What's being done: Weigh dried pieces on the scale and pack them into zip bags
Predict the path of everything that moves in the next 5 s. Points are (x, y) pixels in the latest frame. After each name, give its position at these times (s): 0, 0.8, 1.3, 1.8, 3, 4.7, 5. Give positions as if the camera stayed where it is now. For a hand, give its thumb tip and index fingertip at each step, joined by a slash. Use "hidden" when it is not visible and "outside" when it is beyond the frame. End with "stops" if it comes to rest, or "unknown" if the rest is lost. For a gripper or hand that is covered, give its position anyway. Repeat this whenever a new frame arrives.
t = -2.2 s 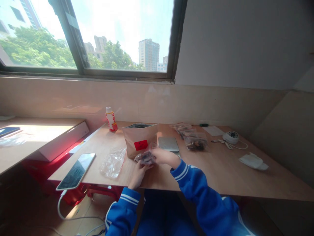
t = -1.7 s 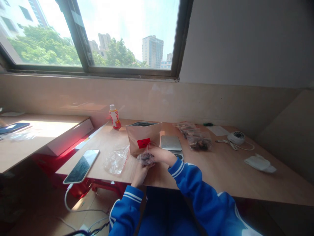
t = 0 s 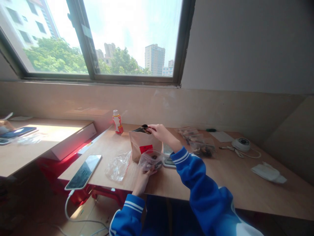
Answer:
right hand: (147, 129)/(143, 131) (160, 136)/(152, 137) unknown

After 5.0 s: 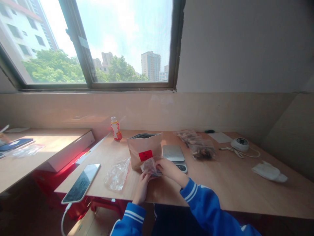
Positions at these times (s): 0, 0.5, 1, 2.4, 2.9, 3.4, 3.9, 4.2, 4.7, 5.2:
clear zip bag: (151, 168) (153, 170) (156, 167) (157, 167) (156, 167) (156, 168) stops
dark dried piece: hidden hidden hidden (165, 163) (146, 133) (146, 134) (143, 138) hidden hidden hidden
left hand: (150, 171)/(152, 169) (147, 168)/(151, 164) (155, 174)/(155, 169) (153, 173)/(152, 172) (153, 173)/(151, 174) stops
right hand: (157, 166)/(152, 169) (151, 169)/(149, 161) (152, 170)/(149, 168) (161, 167)/(161, 165) (149, 134)/(145, 134) (147, 132)/(142, 136) (146, 137)/(140, 140) (143, 137)/(142, 139) (164, 158)/(162, 161) (160, 167)/(160, 170)

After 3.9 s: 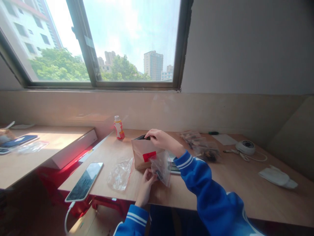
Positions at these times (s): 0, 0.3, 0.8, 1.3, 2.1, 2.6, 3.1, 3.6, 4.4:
clear zip bag: (161, 169) (161, 169) (161, 169) (161, 171) (160, 167) (161, 168) (162, 169) (164, 174) (162, 192)
left hand: (157, 174)/(155, 174) (156, 174)/(155, 175) (159, 176)/(155, 174) (158, 175)/(155, 176) (157, 173)/(155, 172) (157, 173)/(156, 168) (159, 173)/(158, 168) (154, 170)/(156, 166) (148, 166)/(148, 172)
right hand: (151, 137)/(144, 140) (148, 137)/(147, 140) (169, 159)/(167, 163) (164, 169)/(164, 171) (171, 143)/(170, 143) (156, 139)/(151, 134) (165, 169)/(165, 164) (172, 168)/(168, 167) (167, 188)/(164, 188)

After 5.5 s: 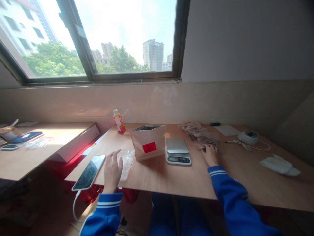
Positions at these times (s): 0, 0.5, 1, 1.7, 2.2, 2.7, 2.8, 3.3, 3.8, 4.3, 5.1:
clear zip bag: (208, 146) (210, 157) (168, 185) (155, 175) (155, 177) (150, 178) (150, 177) (156, 179) (172, 164) (154, 163) (152, 164)
left hand: (120, 158)/(119, 153) (134, 158)/(135, 155) (163, 171)/(165, 175) (163, 172)/(164, 178) (166, 174)/(167, 186) (160, 178)/(160, 190) (160, 176)/(160, 187) (165, 179)/(167, 186) (159, 179)/(165, 182) (161, 165)/(158, 159) (157, 165)/(157, 161)
right hand: (202, 150)/(201, 146) (212, 157)/(211, 155) (180, 189)/(172, 193) (165, 175)/(164, 178) (167, 168)/(165, 170) (163, 174)/(161, 174) (162, 179)/(161, 174) (165, 174)/(166, 178) (179, 145)/(178, 147) (165, 155)/(159, 158) (155, 158)/(152, 152)

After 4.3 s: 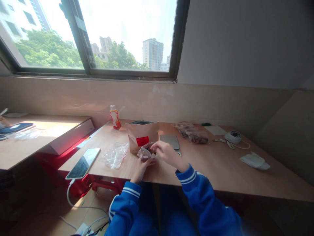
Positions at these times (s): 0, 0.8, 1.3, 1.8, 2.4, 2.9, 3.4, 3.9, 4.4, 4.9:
brown dried slice: hidden (150, 148) (153, 137) (143, 120) (142, 118) hidden hidden hidden hidden hidden
thin dried slice: hidden hidden hidden hidden hidden hidden hidden (154, 149) (150, 120) (143, 120)
right hand: (157, 148)/(152, 150) (148, 151)/(146, 146) (154, 140)/(153, 133) (142, 123)/(141, 119) (143, 120)/(143, 118) (152, 126)/(145, 126) unknown

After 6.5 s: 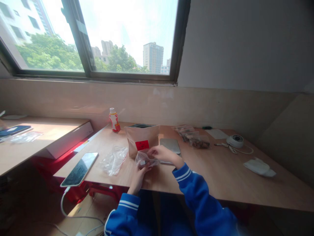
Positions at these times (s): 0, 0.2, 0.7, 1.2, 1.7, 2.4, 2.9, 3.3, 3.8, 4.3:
clear zip bag: (146, 160) (144, 162) (144, 156) (144, 158) (146, 158) (146, 159) (146, 159) (146, 159) (150, 163) (152, 163)
dark dried piece: hidden hidden (155, 155) (150, 159) (150, 141) (147, 126) (147, 127) hidden hidden hidden
left hand: (149, 163)/(149, 159) (149, 164)/(149, 158) (146, 161)/(148, 158) (142, 159)/(146, 157) (141, 158)/(143, 155) (140, 159)/(146, 157) (141, 159)/(146, 159) (141, 159)/(143, 155) (139, 157)/(146, 155) (142, 152)/(146, 153)

